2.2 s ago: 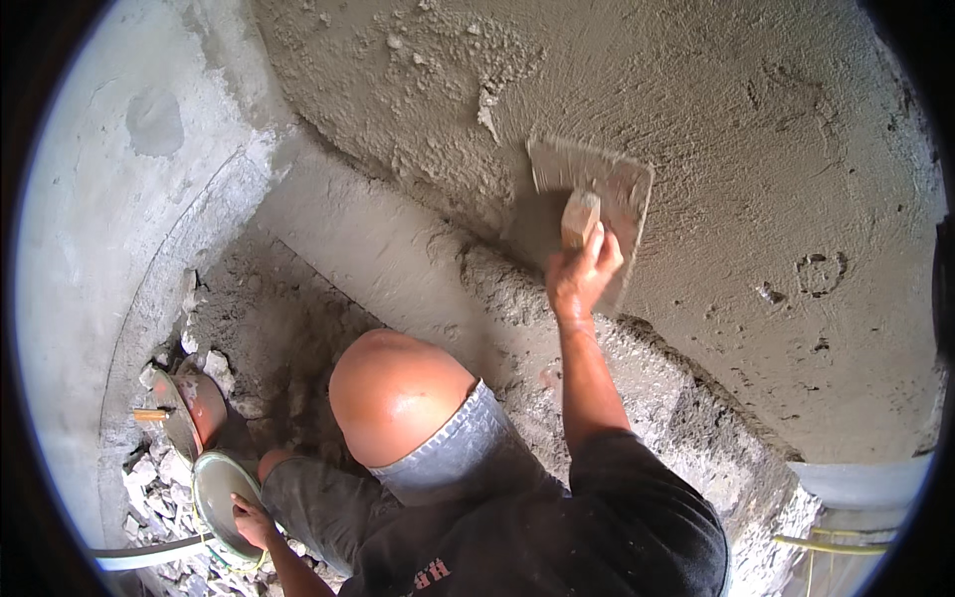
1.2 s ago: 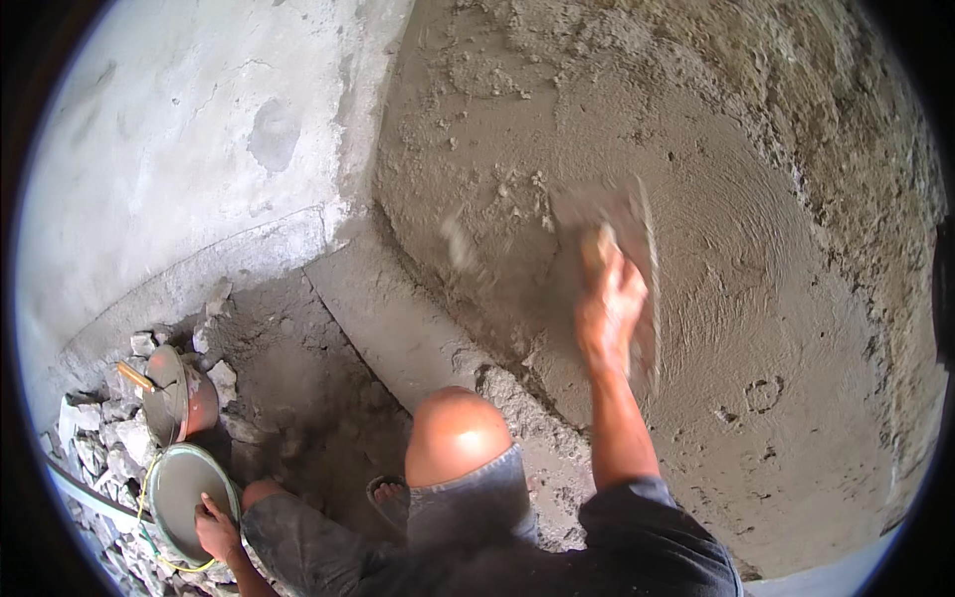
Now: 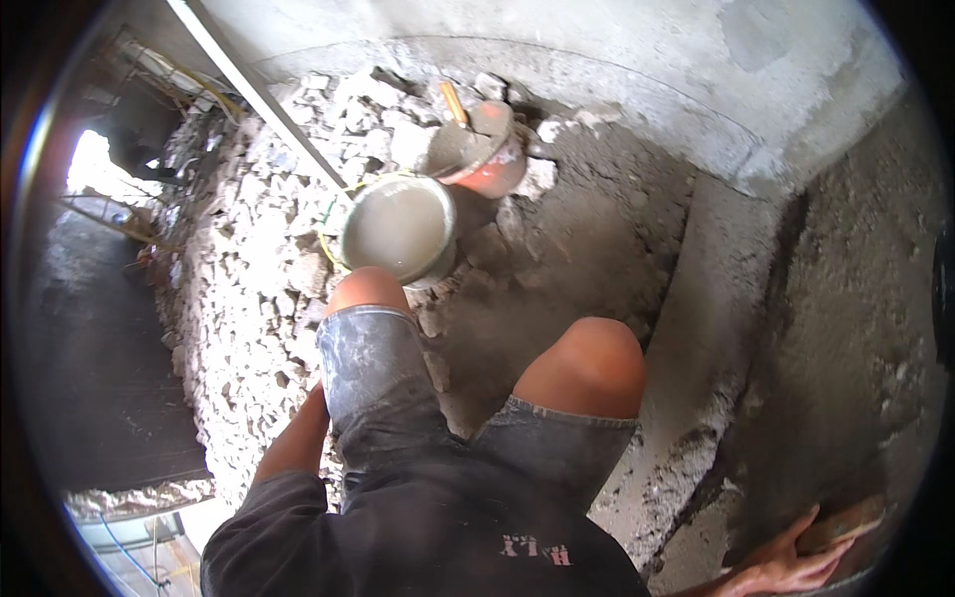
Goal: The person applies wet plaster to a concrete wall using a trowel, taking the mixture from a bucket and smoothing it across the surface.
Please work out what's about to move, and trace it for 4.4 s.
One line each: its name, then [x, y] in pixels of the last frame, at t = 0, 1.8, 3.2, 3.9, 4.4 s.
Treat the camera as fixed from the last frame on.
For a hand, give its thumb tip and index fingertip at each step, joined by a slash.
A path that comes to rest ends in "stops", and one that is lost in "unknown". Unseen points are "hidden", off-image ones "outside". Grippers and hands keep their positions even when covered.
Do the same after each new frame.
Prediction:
left hand: [352, 346]/[351, 350] [457, 359]/[458, 348] [501, 65]/[513, 73] unknown

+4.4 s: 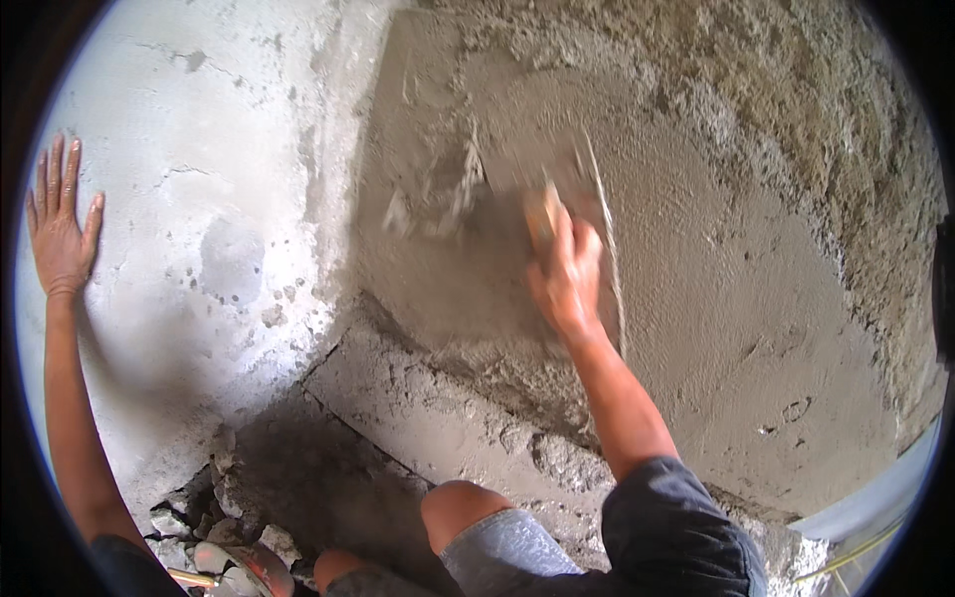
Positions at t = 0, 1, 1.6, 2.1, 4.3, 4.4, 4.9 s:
wooden plastering float: [555, 246] [605, 167] [524, 123] [437, 71] [619, 523] [643, 517] [510, 451]
right hand: [556, 263]/[574, 209] [586, 195]/[601, 136] [511, 133]/[536, 86] [427, 59]/[452, 28] [639, 533]/[640, 521] [662, 529]/[660, 511] [524, 466]/[529, 451]

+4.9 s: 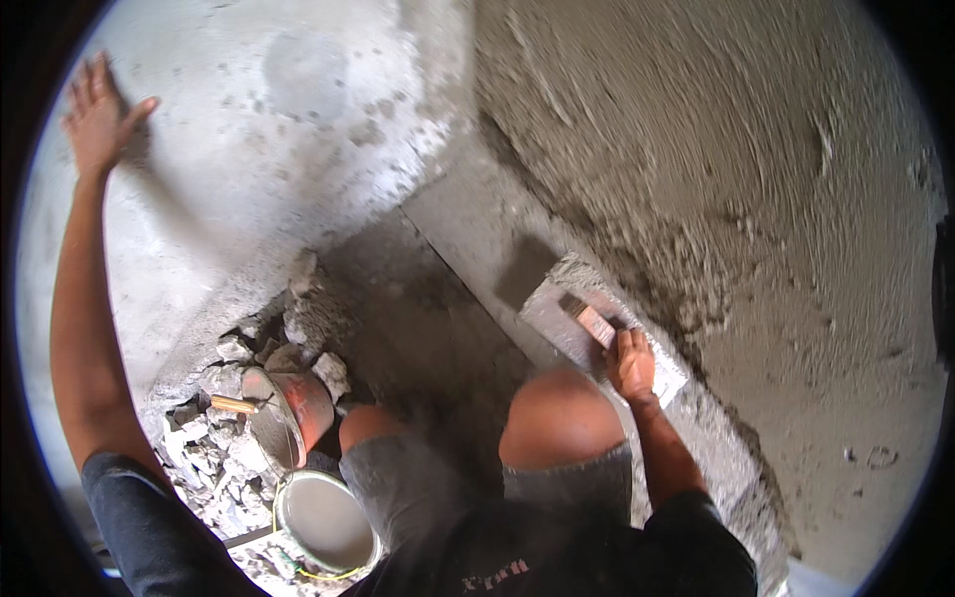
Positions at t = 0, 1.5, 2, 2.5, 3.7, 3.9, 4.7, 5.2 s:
wooden plastering float: [600, 328] [536, 338] [476, 278] [494, 96] outside outside [568, 2] [561, 16]
right hand: [609, 351]/[620, 336] [554, 366]/[568, 351] [553, 346]/[562, 328] [628, 381]/[639, 372] [649, 346]/[656, 337] [647, 342]/[652, 332] [649, 348]/[650, 341] [641, 345]/[649, 339]

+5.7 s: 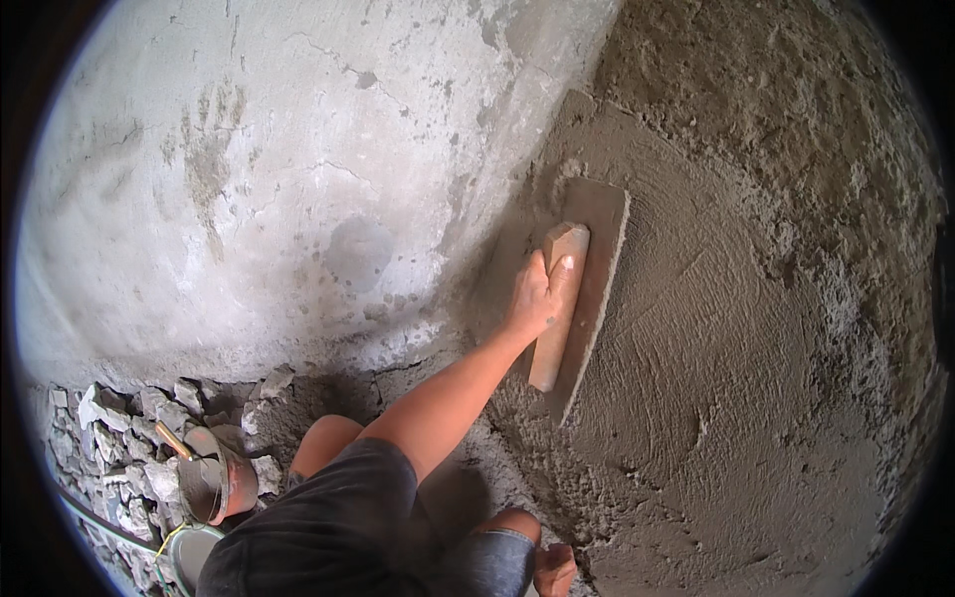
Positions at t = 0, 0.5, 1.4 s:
wooden plastering float: [571, 298] [574, 287] [627, 257]
left hand: [570, 262]/[548, 270] [568, 243]/[549, 250] [632, 247]/[599, 240]

